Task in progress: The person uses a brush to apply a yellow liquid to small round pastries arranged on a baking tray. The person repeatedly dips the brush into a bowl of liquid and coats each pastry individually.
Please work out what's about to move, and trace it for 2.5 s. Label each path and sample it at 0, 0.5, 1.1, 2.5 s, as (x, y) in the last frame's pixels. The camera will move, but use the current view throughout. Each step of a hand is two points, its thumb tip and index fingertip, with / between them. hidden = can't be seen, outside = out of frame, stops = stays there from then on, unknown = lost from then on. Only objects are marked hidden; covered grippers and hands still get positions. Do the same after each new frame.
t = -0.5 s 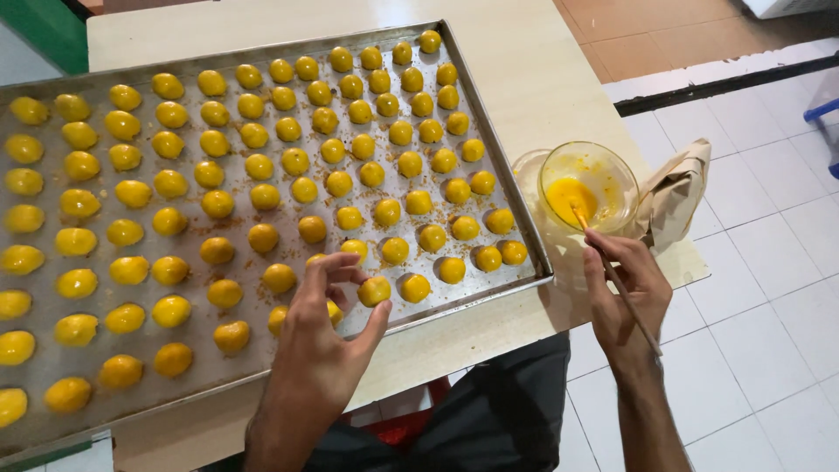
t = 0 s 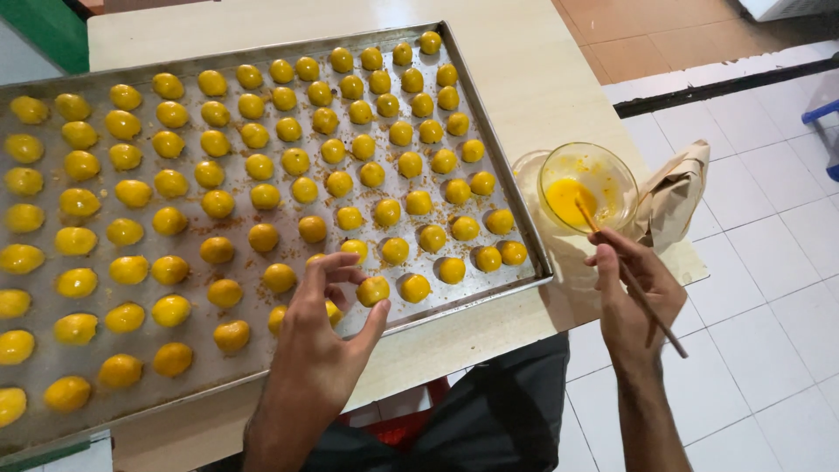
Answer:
wooden-handled brush: (629, 278) (640, 278) (639, 277) (442, 345)
small round yellow pastry: (374, 291) (374, 291) (377, 297) (342, 284)
left hand: (383, 305)/(357, 263) (383, 303)/(359, 265) (386, 311)/(369, 271) (354, 290)/(329, 269)
right hand: (600, 246)/(605, 228) (624, 241)/(613, 247) (627, 242)/(615, 246) (420, 325)/(426, 309)

